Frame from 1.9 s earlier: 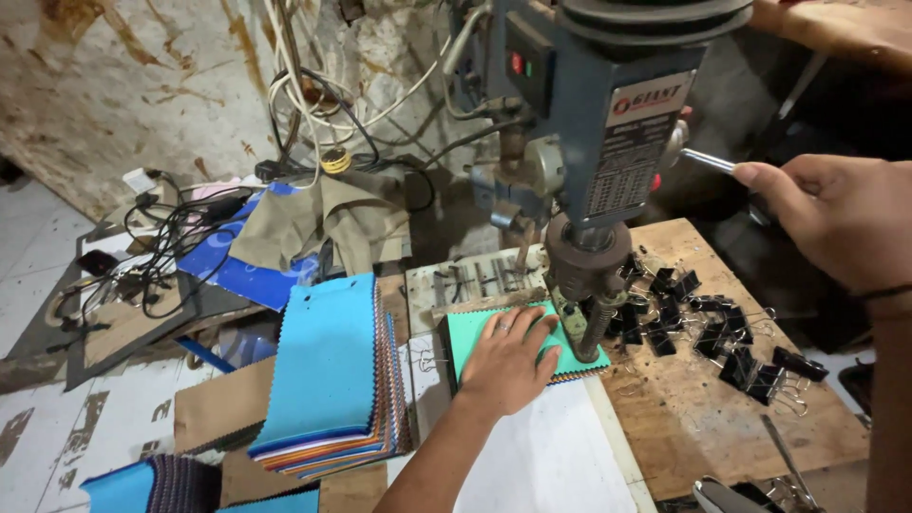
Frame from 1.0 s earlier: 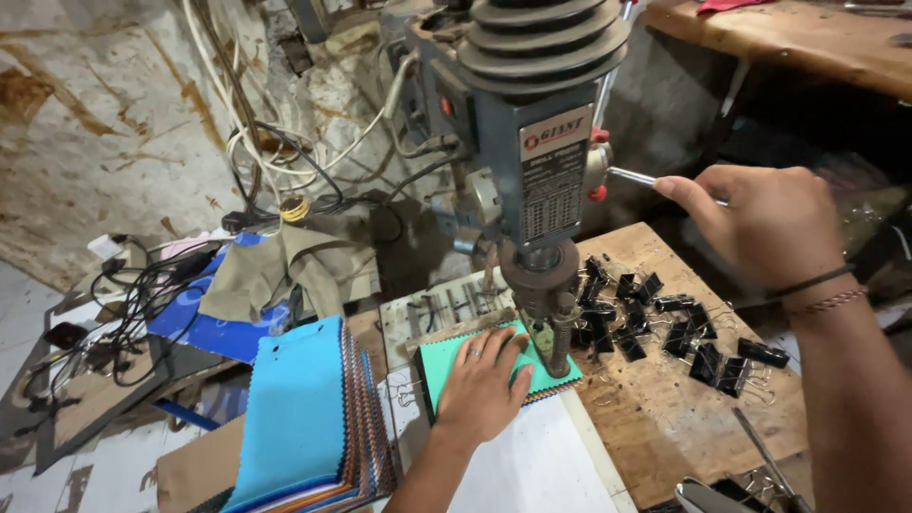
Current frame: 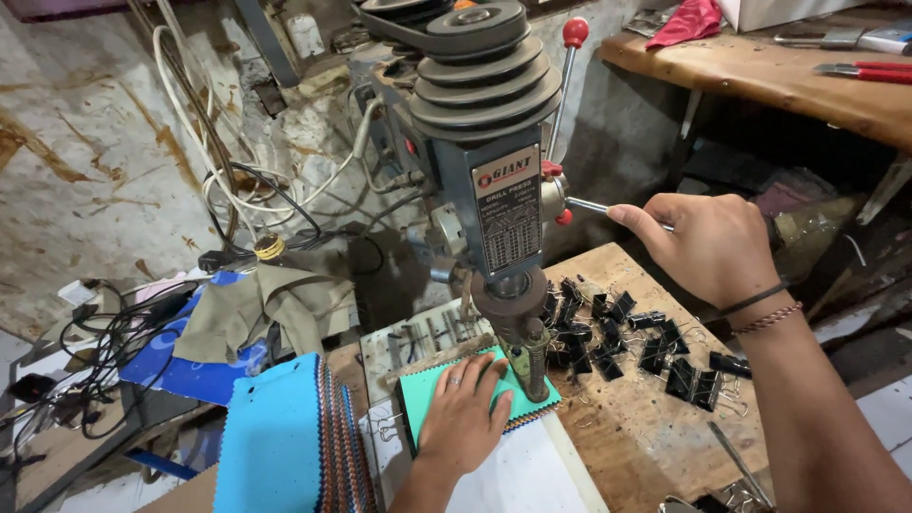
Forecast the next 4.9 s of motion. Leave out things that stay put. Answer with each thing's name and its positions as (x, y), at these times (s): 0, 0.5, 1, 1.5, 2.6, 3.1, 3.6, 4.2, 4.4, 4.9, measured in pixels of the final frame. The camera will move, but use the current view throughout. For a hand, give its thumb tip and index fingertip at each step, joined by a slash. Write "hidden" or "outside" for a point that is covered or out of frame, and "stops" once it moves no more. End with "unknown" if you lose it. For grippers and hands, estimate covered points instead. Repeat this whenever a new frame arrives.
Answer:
right hand: (618, 210)/(649, 240) (617, 211)/(646, 237) (617, 212)/(647, 236) (619, 215)/(650, 227) (623, 211)/(678, 256) (621, 211)/(666, 250) (620, 211)/(673, 258) (621, 212)/(661, 248) stops

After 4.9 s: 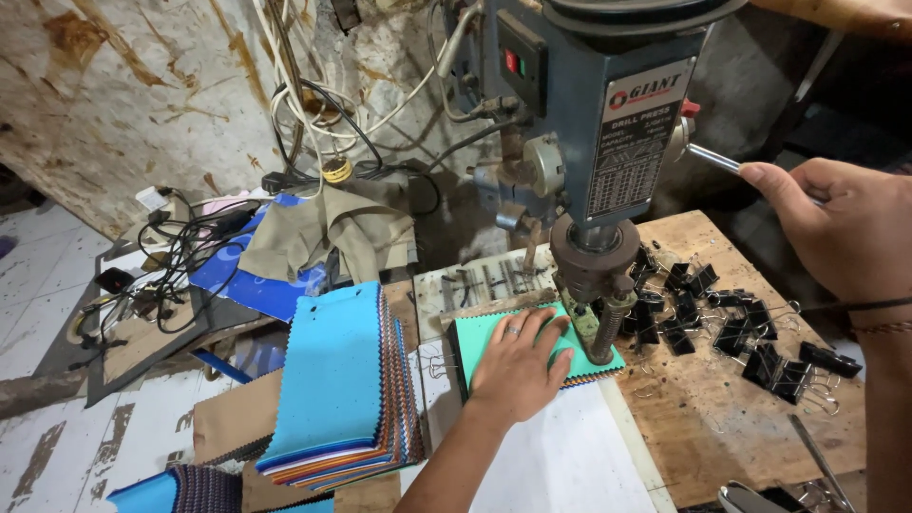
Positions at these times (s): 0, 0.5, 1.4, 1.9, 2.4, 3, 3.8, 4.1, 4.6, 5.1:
right hand: (746, 166)/(786, 208) (749, 166)/(787, 210) (728, 177)/(776, 218) (743, 173)/(790, 220) (742, 174)/(791, 222) (745, 177)/(778, 214) (745, 176)/(773, 214) (744, 178)/(767, 210) (745, 180)/(769, 216) (745, 180)/(771, 217)

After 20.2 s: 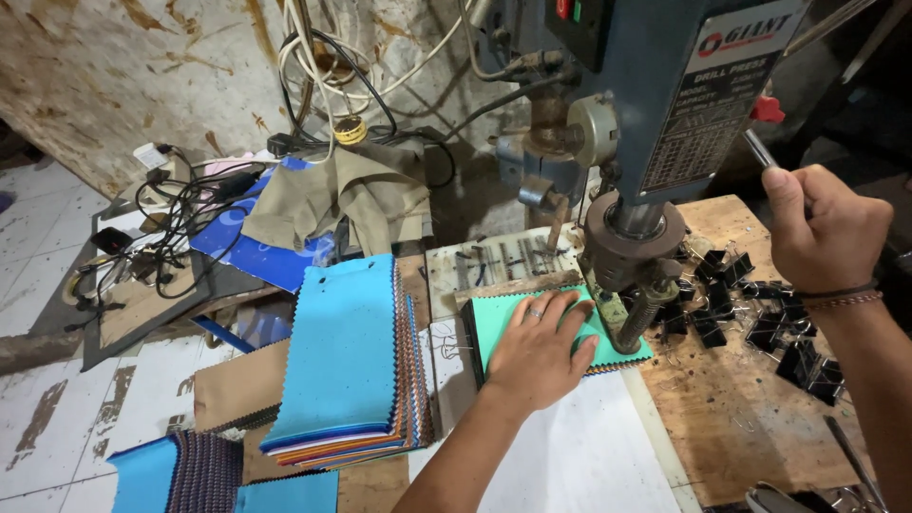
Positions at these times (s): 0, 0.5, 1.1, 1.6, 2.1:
right hand: (775, 170)/(792, 217) (775, 170)/(790, 217) (772, 169)/(790, 219) (756, 173)/(794, 226) (756, 172)/(789, 223)

